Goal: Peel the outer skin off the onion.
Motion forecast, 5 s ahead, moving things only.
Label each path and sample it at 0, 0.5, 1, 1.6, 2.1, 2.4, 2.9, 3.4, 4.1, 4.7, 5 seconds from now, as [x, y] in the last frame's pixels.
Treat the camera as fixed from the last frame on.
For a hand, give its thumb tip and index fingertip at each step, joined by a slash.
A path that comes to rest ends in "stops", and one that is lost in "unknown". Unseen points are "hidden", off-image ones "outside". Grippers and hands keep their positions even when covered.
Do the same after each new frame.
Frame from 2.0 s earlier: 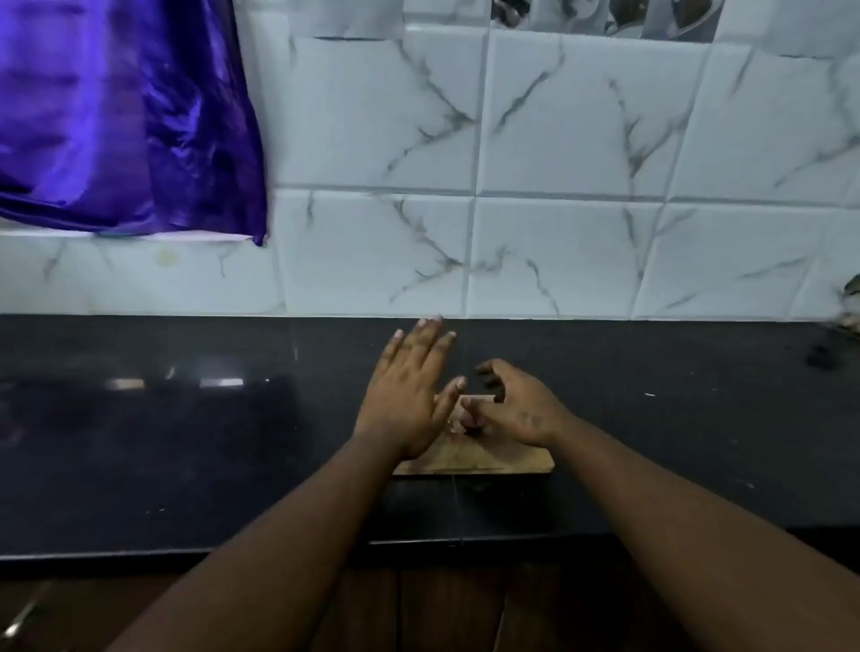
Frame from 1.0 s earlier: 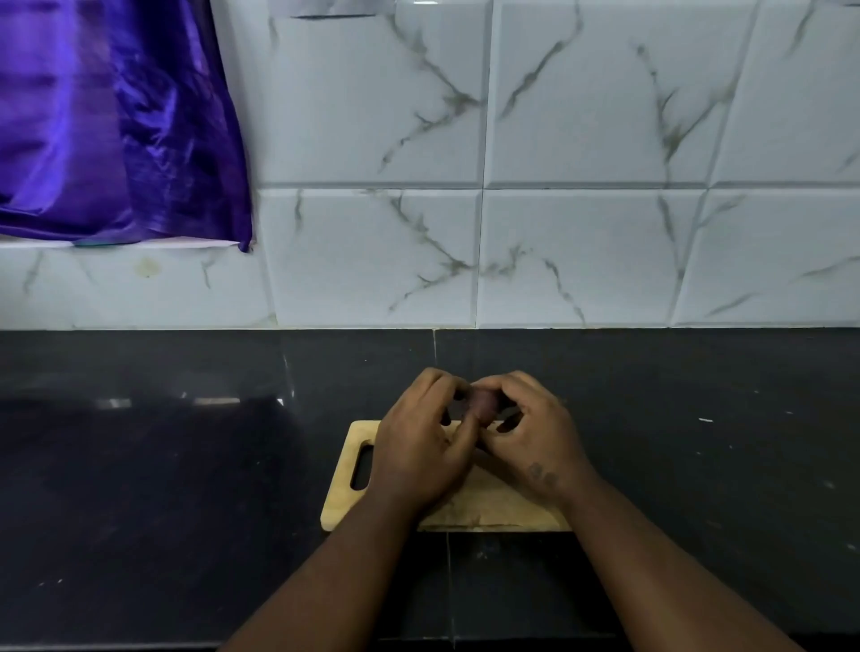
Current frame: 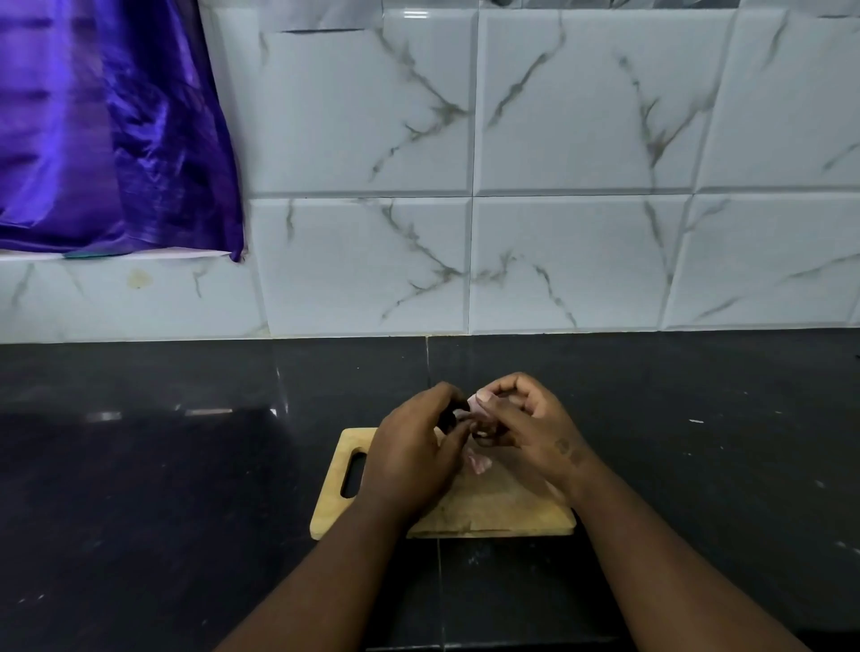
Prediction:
small red onion: [484, 410] [493, 394] [484, 406] [482, 407] [478, 409] [489, 401] [484, 410] [488, 410] [481, 409] stops
left hand: [472, 423]/[469, 412] [478, 433]/[465, 412] [478, 425]/[473, 397] [464, 412]/[467, 398] [444, 412]/[457, 408] [466, 428]/[475, 422] [457, 418]/[463, 411] [492, 439]/[467, 391] [465, 412]/[469, 388] stops
right hand: [480, 398]/[482, 399] [501, 377]/[487, 369] [484, 392]/[478, 393] [479, 398]/[475, 392] [480, 396]/[474, 391] [496, 385]/[486, 382] [480, 405]/[480, 395] [482, 398]/[495, 395] [482, 397]/[488, 398] [481, 396]/[488, 403] [484, 393]/[488, 395]

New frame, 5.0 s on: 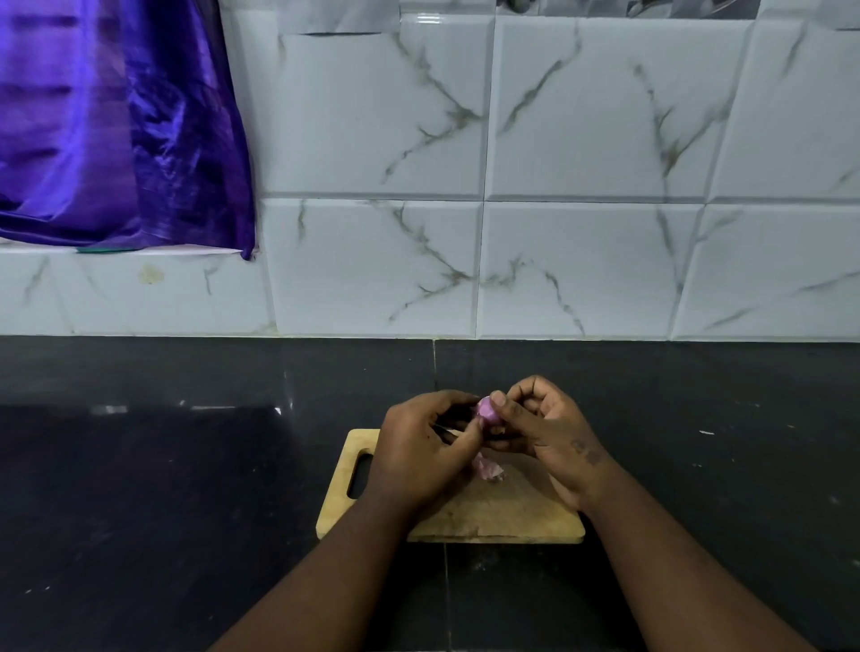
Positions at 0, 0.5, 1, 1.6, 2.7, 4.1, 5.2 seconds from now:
left hand: [476, 416]/[480, 396] [474, 419]/[474, 410] [458, 413]/[454, 417] [482, 423]/[472, 422] [477, 415]/[474, 417] [470, 411]/[468, 409] [456, 404]/[469, 398]
right hand: [495, 398]/[498, 399] [494, 398]/[506, 399] [493, 396]/[496, 394] [495, 396]/[492, 404] [504, 397]/[486, 390] [482, 432]/[485, 389] [477, 437]/[481, 393]

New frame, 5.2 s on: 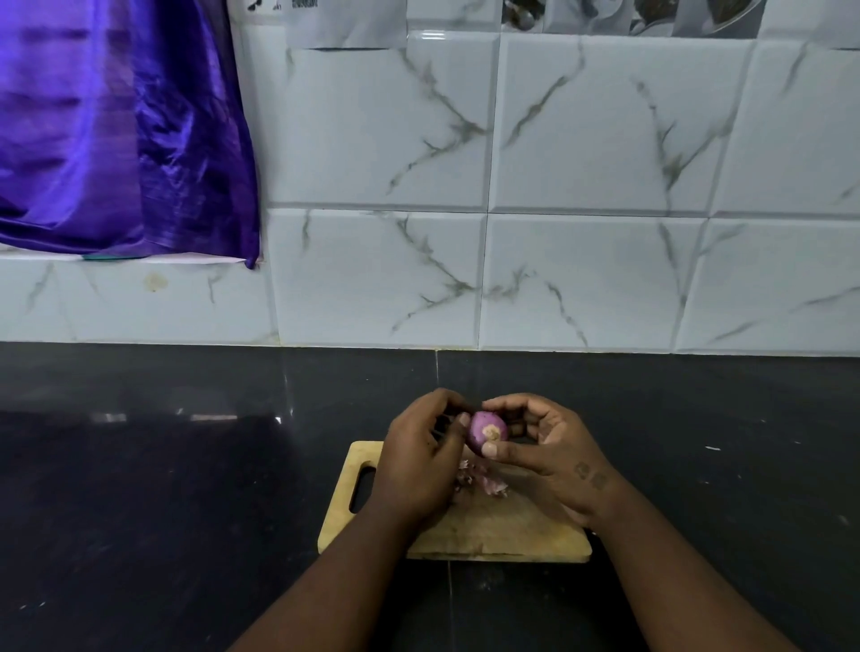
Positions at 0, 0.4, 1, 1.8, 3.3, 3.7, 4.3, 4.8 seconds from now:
small red onion: [486, 432] [499, 402] [494, 418] [496, 423] [496, 430] [496, 431] [493, 432] [484, 428]
left hand: [461, 418]/[474, 412] [455, 430]/[474, 425] [474, 424]/[476, 421] [469, 422]/[470, 424] [483, 432]/[488, 419] [470, 429]/[479, 428] [474, 426]/[480, 425] [454, 418]/[467, 414]
right hand: [483, 452]/[486, 407] [510, 411]/[496, 376] [496, 425]/[486, 396] [484, 448]/[494, 402] [476, 450]/[481, 414] [474, 456]/[482, 411] [476, 457]/[492, 419] [469, 455]/[488, 415]

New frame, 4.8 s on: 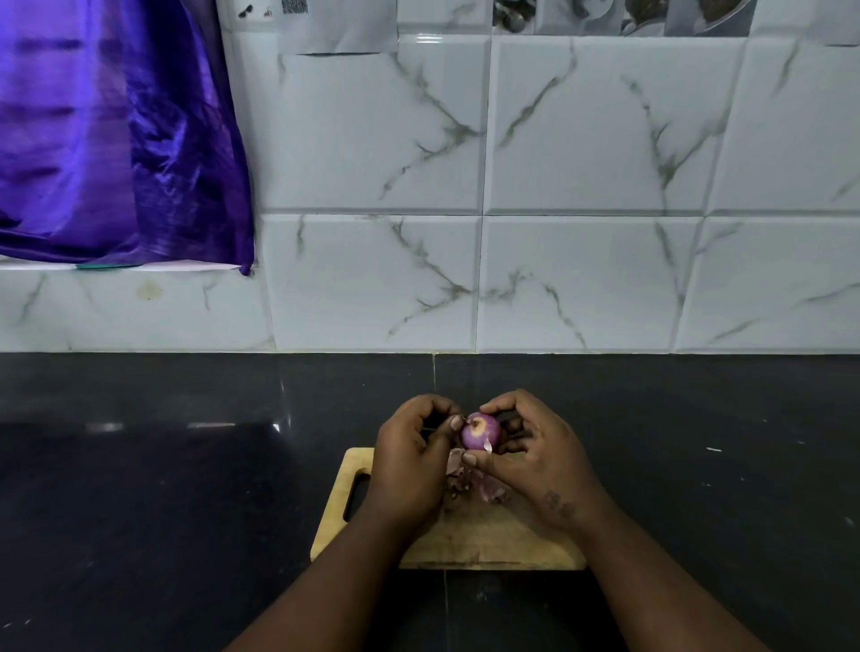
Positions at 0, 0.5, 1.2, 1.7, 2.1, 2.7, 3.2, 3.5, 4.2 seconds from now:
small red onion: [480, 433] [488, 432] [481, 433] [485, 427] [482, 424] [487, 407] [481, 422] [484, 427] [476, 428]
left hand: [450, 423]/[462, 419] [465, 434]/[474, 424] [460, 432]/[465, 427] [469, 423]/[469, 413] [450, 420]/[461, 422] [425, 414]/[429, 418] [457, 419]/[462, 404] [463, 425]/[467, 409] [444, 425]/[445, 429]
right hand: [464, 461]/[483, 420] [471, 459]/[485, 418] [469, 454]/[478, 420] [469, 453]/[484, 411] [468, 452]/[483, 408] [483, 435]/[497, 392] [482, 448]/[477, 398] [476, 452]/[476, 398] [474, 453]/[471, 401]

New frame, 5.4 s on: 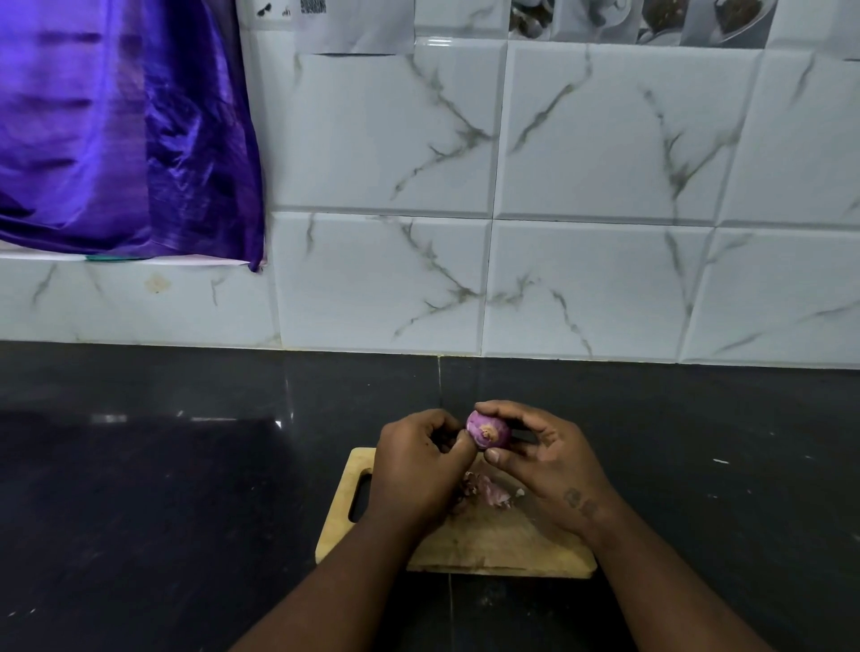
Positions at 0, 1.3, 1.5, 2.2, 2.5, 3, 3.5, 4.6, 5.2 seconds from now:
left hand: [470, 430]/[472, 445] [469, 423]/[475, 399] [478, 425]/[479, 407] [467, 428]/[473, 418] [472, 433]/[476, 423] [464, 428]/[461, 430] [462, 419]/[465, 430] [474, 430]/[477, 419] [472, 431]/[478, 420]
right hand: [486, 458]/[481, 411] [499, 435]/[498, 402] [490, 449]/[496, 404] [486, 458]/[488, 408] [488, 461]/[489, 407] [485, 461]/[489, 407] [488, 454]/[494, 402] stops

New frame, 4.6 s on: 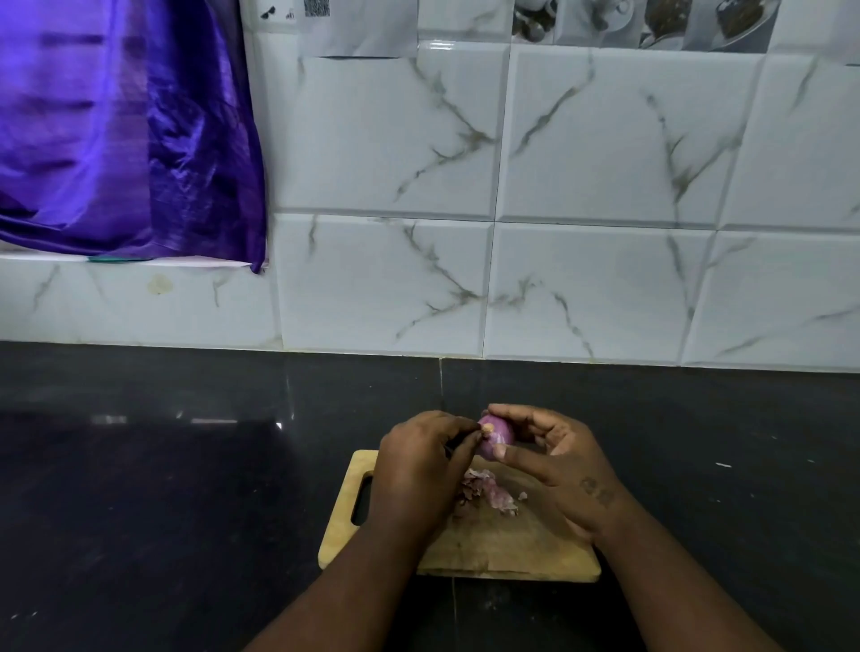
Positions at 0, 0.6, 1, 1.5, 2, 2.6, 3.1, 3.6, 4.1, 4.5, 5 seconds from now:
small red onion: [494, 436] [497, 435] [494, 437] [489, 428] [487, 427] [503, 407] [494, 430] stops
left hand: [477, 433]/[480, 421] [475, 433]/[481, 422] [472, 433]/[480, 422] [454, 420]/[459, 424] [456, 412]/[461, 422] [464, 438]/[461, 446] [465, 414]/[470, 396] [474, 429]/[477, 411] [475, 431]/[480, 415] [469, 427]/[475, 414] [468, 429]/[474, 418]
right hand: [494, 452]/[494, 410] [494, 452]/[492, 409] [491, 454]/[492, 410] [494, 447]/[495, 403] [493, 449]/[495, 404] [519, 422]/[512, 387] [494, 448]/[494, 404] [499, 443]/[498, 405] [498, 441]/[498, 404] [497, 445]/[498, 406] [493, 447]/[495, 406]

